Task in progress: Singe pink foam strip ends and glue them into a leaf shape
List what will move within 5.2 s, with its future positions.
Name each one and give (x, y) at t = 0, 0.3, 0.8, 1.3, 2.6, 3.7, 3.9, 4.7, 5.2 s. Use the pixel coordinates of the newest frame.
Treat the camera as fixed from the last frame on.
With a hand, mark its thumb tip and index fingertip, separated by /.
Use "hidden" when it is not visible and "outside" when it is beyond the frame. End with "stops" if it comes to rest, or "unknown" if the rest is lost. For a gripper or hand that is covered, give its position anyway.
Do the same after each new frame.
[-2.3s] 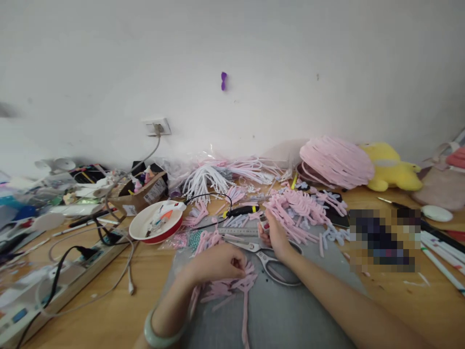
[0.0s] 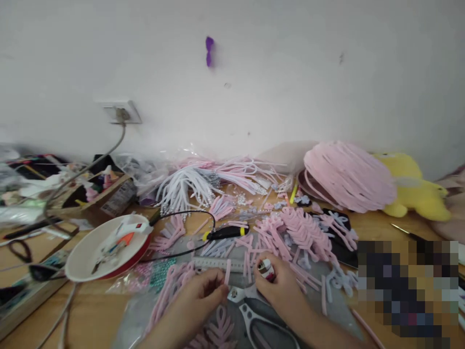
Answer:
small lighter: (267, 269) (258, 275) (256, 275) (251, 284) (243, 280) (249, 285) (251, 287) (252, 283) (253, 290)
short pink foam strip: (227, 271) (237, 273) (231, 283) (227, 288) (223, 283) (227, 296) (227, 291) (234, 297) (235, 301)
left hand: (230, 286)/(225, 299) (238, 287)/(236, 299) (232, 293)/(227, 309) (227, 297)/(223, 318) (224, 297)/(223, 308) (230, 311)/(230, 322) (228, 306)/(229, 317) (234, 315)/(228, 329) (235, 318)/(228, 331)
right hand: (258, 277)/(259, 279) (243, 278)/(246, 287) (241, 272)/(247, 297) (256, 265)/(237, 283) (248, 266)/(228, 277) (252, 269)/(234, 283) (250, 269)/(236, 286) (252, 263)/(248, 294) (251, 265)/(252, 299)

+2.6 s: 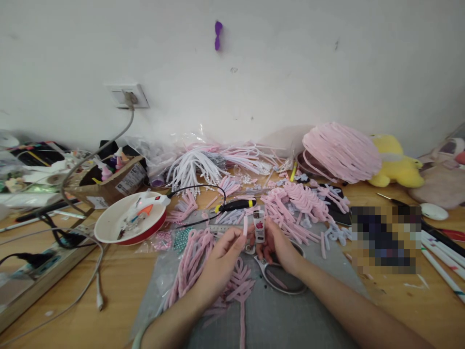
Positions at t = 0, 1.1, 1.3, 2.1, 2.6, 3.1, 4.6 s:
small lighter: (259, 230) (265, 232) (266, 234) (267, 231) (269, 234) (269, 234) (272, 226)
short pink foam strip: (246, 227) (251, 232) (250, 231) (256, 236) (257, 238) (257, 239) (246, 230)
left hand: (248, 235)/(246, 245) (255, 240)/(255, 250) (252, 239)/(253, 250) (258, 245)/(252, 259) (259, 247)/(252, 260) (260, 247)/(253, 259) (250, 235)/(251, 244)
right hand: (263, 217)/(245, 231) (268, 218)/(251, 234) (266, 218)/(253, 237) (266, 215)/(263, 240) (266, 214)/(268, 242) (267, 216)/(268, 242) (272, 208)/(267, 237)

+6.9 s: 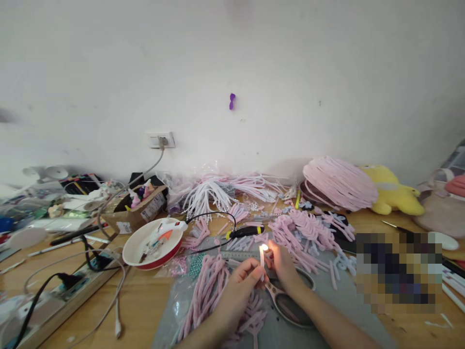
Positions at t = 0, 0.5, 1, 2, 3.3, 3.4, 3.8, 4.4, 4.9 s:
left hand: (263, 267)/(265, 280) (263, 265)/(263, 278) (266, 266)/(261, 276) (265, 269)/(265, 277) (262, 267)/(270, 268) (262, 266)/(270, 266) (262, 267)/(270, 268) (261, 266)/(268, 268) (264, 266)/(264, 274)

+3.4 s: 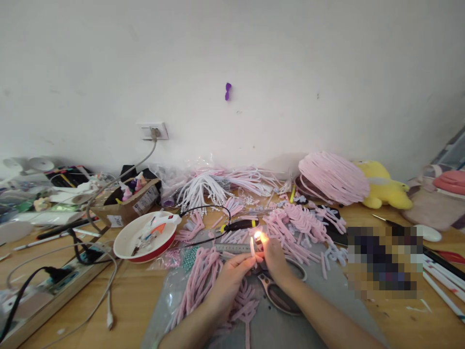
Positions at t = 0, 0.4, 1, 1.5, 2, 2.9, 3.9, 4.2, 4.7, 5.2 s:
left hand: (255, 259)/(263, 259) (255, 259)/(264, 260) (255, 258)/(261, 260) (258, 259)/(257, 266) (258, 259)/(259, 268) (257, 259)/(262, 267) (253, 256)/(258, 260) (252, 256)/(250, 265) (253, 257)/(246, 267) (256, 258)/(247, 268)

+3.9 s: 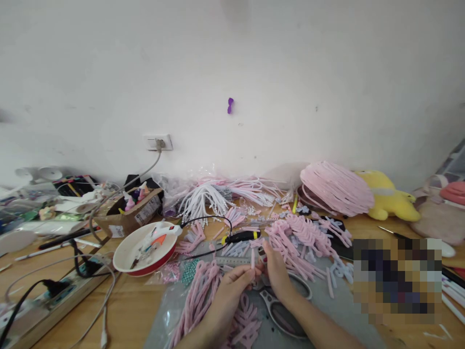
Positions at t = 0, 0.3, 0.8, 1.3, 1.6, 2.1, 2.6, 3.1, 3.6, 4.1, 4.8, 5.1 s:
short pink foam strip: (253, 258) (250, 259) (249, 260) (251, 260) (250, 261) (251, 260) (248, 259) (248, 261) (260, 277) (260, 278) (261, 281) (263, 282)
left hand: (255, 271)/(260, 276) (254, 271)/(252, 281) (255, 272)/(248, 283) (257, 273)/(249, 284) (258, 273)/(248, 286) (258, 274)/(250, 287) (254, 268)/(247, 280) (257, 270)/(250, 282) (269, 290)/(258, 293) (269, 295)/(258, 295) (269, 298)/(259, 297) (270, 301)/(261, 299)

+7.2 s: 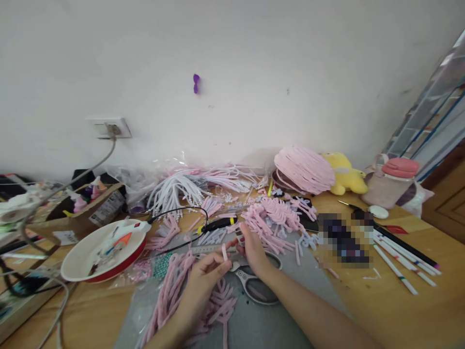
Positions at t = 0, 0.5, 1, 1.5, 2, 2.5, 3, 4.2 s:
right hand: (241, 220)/(238, 241) (239, 224)/(241, 248) (238, 226)/(240, 249) stops

